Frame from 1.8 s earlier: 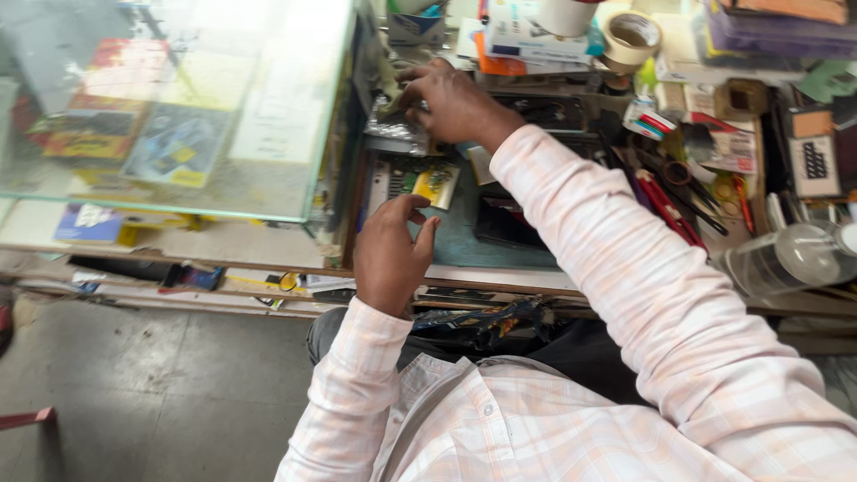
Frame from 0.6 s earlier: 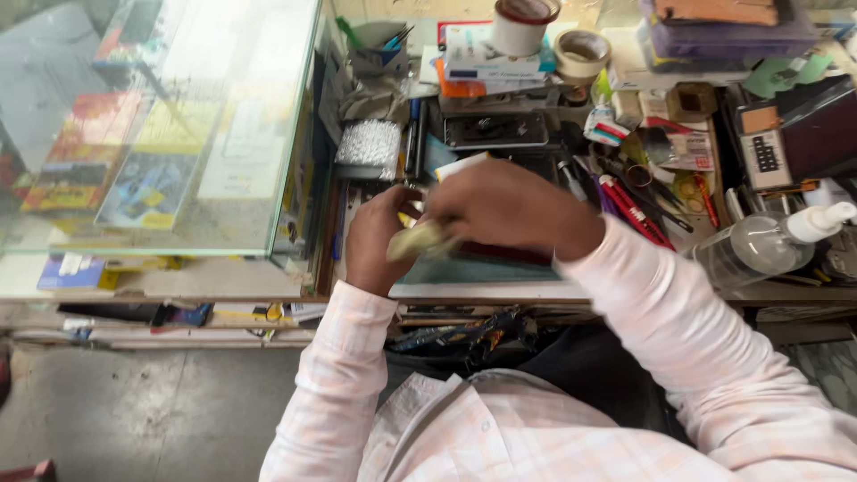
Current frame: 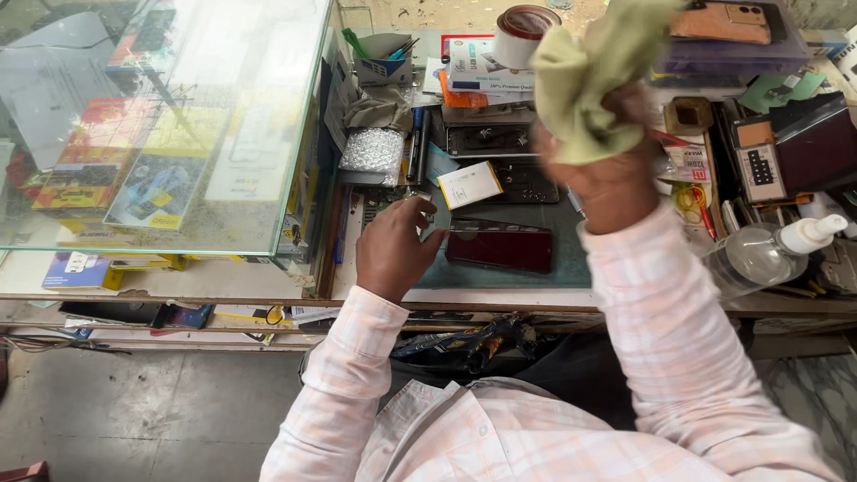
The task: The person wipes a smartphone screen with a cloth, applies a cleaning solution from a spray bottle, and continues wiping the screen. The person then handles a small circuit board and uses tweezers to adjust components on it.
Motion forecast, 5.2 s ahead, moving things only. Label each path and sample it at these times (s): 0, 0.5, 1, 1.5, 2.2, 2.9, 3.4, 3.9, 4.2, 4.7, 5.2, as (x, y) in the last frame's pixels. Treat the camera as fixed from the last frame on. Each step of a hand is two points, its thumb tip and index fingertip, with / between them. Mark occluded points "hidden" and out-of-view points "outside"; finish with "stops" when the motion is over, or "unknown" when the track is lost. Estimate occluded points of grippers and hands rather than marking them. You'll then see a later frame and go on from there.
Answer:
light green cleaning cloth: (596, 80) (596, 170) (595, 217) (588, 243) (547, 250) (474, 244) (472, 226) (507, 232) (453, 232) (565, 252) (503, 312)
left hand: (444, 231)/(430, 213) (453, 233)/(438, 206) (455, 248)/(443, 215) (468, 272)/(456, 210) (470, 270)/(451, 210) (462, 272)/(453, 212) (467, 272)/(447, 214) (469, 273)/(440, 210) (458, 273)/(439, 209) (431, 228)/(437, 209) (460, 256)/(455, 234)
right hand: (532, 128)/(525, 100) (461, 214)/(464, 199) (601, 228)/(605, 214) (598, 268)/(611, 248) (540, 280)/(551, 241) (485, 274)/(470, 253) (474, 253)/(469, 228) (512, 256)/(504, 231) (462, 267)/(450, 239) (577, 278)/(564, 261) (523, 322)/(517, 296)

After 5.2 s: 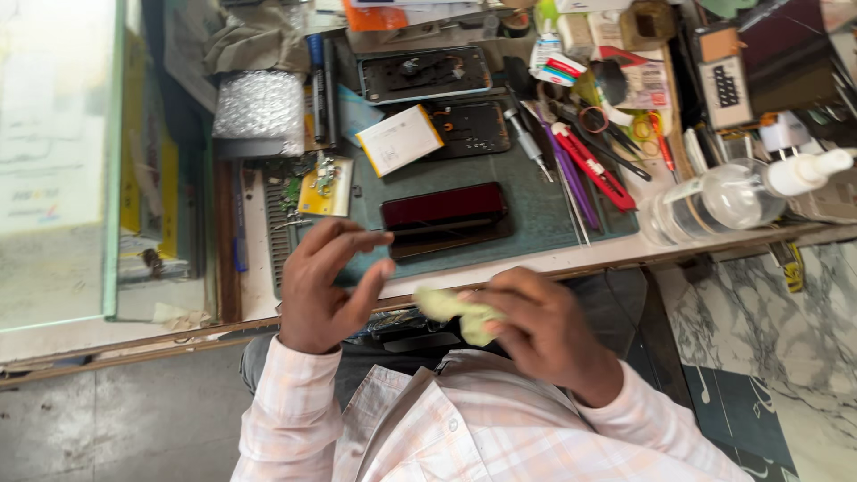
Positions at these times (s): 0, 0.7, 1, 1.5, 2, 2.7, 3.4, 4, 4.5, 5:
light green cleaning cloth: (459, 312) (476, 301) (461, 302) (442, 311) (474, 303) (378, 285) (376, 251) (389, 270) stops
clear spray bottle with white nozzle: (723, 199) (723, 199) (723, 199) (723, 199) (723, 199) (723, 199) (777, 259) (541, 327) (559, 349) (502, 340)
left hand: (398, 261)/(388, 233) (433, 290)/(421, 306) (420, 308)/(410, 325) (435, 309)/(409, 314) (464, 306)/(395, 235) (410, 283)/(389, 264) (415, 274)/(388, 204) (434, 284)/(397, 207) stops
right hand: (483, 321)/(473, 290) (517, 290)/(501, 274) (496, 302)/(494, 265) (475, 309)/(469, 294) (508, 307)/(494, 310) (703, 224)/outside (739, 276)/outside (553, 322)/(592, 205) (604, 319)/(547, 206) (487, 323)/(504, 216)

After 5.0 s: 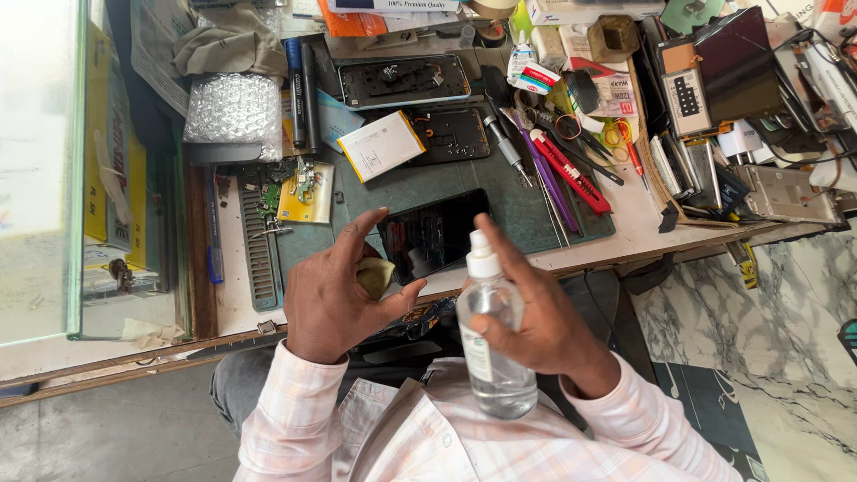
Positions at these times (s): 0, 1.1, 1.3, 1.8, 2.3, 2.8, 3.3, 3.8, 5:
light green cleaning cloth: (375, 276) (375, 279) (372, 278) (369, 266) (370, 263) (372, 260) (369, 265) (435, 335) (497, 330)
clear spray bottle with white nozzle: (494, 337) (484, 338) (494, 333) (686, 220) (693, 195) (695, 188) (688, 192) stops
left hand: (424, 289)/(382, 208) (423, 292)/(381, 213) (420, 293)/(379, 213) (407, 279)/(371, 208) (405, 275)/(369, 206) (406, 274)/(373, 206) (410, 280)/(361, 197) (430, 319)/(429, 305) (478, 369)/(445, 289)
right hand: (477, 322)/(490, 215) (448, 322)/(461, 233) (457, 313)/(472, 225) (666, 215)/(818, 158) (667, 200)/(806, 165) (652, 188)/(786, 153) (689, 238)/(829, 223) (453, 338)/(446, 314) (507, 306)/(491, 301)

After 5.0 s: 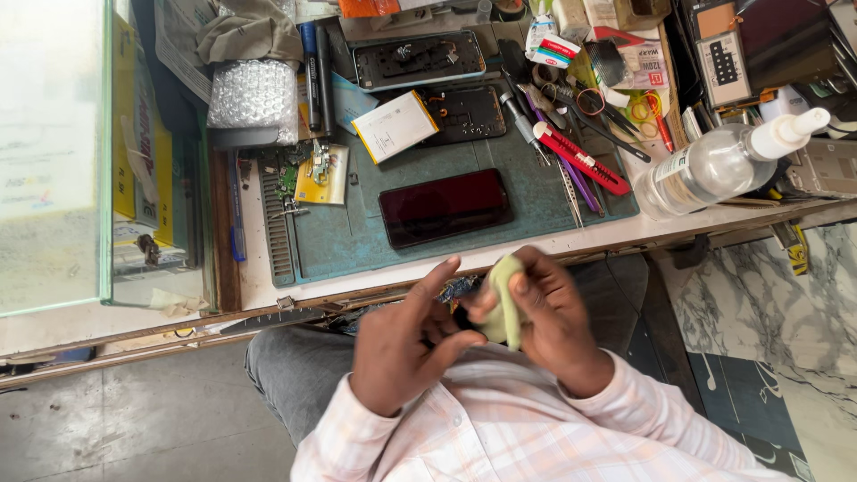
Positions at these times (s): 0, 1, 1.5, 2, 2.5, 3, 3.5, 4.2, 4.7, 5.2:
light green cleaning cloth: (502, 303) (451, 197) (441, 187) (433, 179) (433, 177) (420, 189) (387, 226) (391, 229) (383, 236) (388, 243)
black smartphone with glossy screen: (446, 208) (426, 199) (426, 201) (427, 199) (428, 202) (424, 206) (407, 196) (400, 202) (420, 191) (414, 194)
left hand: (481, 339)/(450, 260) (393, 244)/(371, 208) (392, 246)/(370, 211) (390, 243)/(368, 210) (391, 246)/(368, 213) (388, 247)/(365, 214) (390, 249)/(355, 238) (392, 249)/(354, 222) (417, 271)/(366, 206) (416, 270)/(368, 201)
right hand: (512, 279)/(496, 274) (475, 205)/(440, 190) (478, 199)/(442, 185) (463, 182)/(427, 180) (463, 184)/(430, 180) (454, 194)/(413, 191) (423, 218)/(380, 216) (434, 227)/(395, 231) (424, 246)/(392, 238) (428, 248)/(396, 244)

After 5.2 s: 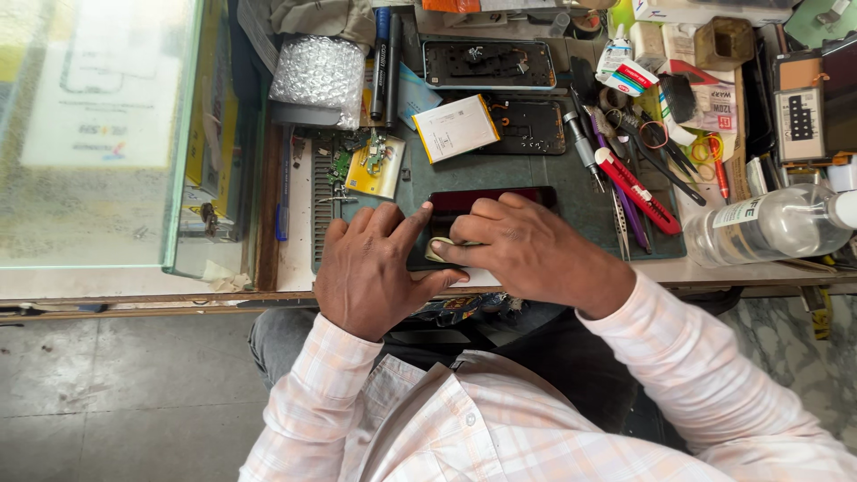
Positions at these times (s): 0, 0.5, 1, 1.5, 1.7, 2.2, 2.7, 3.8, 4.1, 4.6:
light green cleaning cloth: (438, 249) (440, 246) (453, 250) (536, 239) (474, 249) (475, 249) (482, 250) (558, 236) (559, 232) (565, 228)
black smartphone with glossy screen: (478, 206) (480, 206) (486, 213) (493, 218) (492, 217) (490, 215) (491, 216) (498, 216) (503, 215) (505, 211)
left hand: (466, 284)/(427, 205) (467, 278)/(426, 205) (465, 277)/(427, 205) (468, 278)/(427, 201) (471, 275)/(429, 199) (468, 276)/(428, 201) (469, 274)/(429, 201) (472, 256)/(430, 191) (504, 253)/(465, 181) (502, 251)/(462, 181)
right hand: (478, 262)/(447, 252) (490, 258)/(451, 247) (496, 266)/(459, 252) (578, 260)/(537, 241) (517, 269)/(480, 252) (521, 265)/(483, 248) (532, 272)/(494, 251) (587, 266)/(561, 236) (575, 261)/(560, 230) (587, 257)/(565, 226)

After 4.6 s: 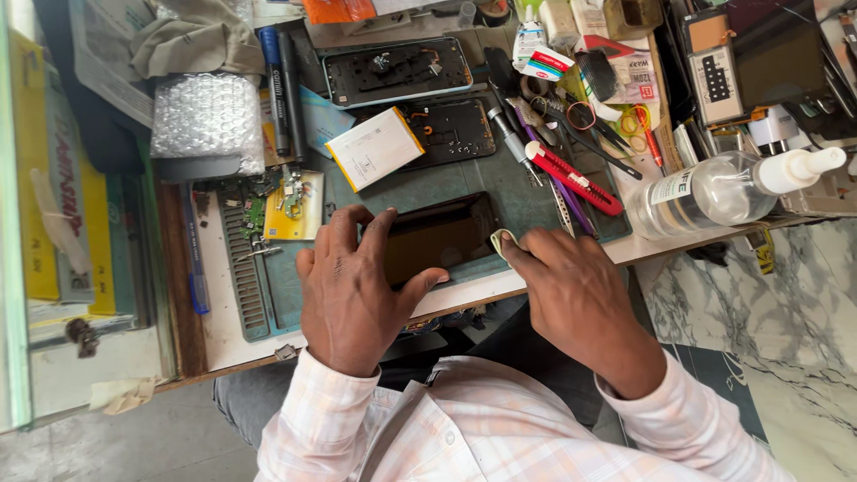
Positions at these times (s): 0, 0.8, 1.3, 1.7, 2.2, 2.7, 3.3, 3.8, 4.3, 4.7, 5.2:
light green cleaning cloth: (502, 242) (488, 219) (491, 219) (457, 205) (464, 200) (445, 212) (479, 206) (478, 205) (485, 200) (446, 208) (403, 249)
right hand: (530, 268)/(502, 239) (508, 229)/(485, 204) (506, 228)/(484, 202) (493, 225)/(453, 201) (502, 218)/(461, 200) (487, 215)/(439, 211) (514, 208)/(468, 213) (511, 207)/(467, 211) (515, 204)/(476, 202) (487, 214)/(442, 210) (439, 268)/(403, 246)

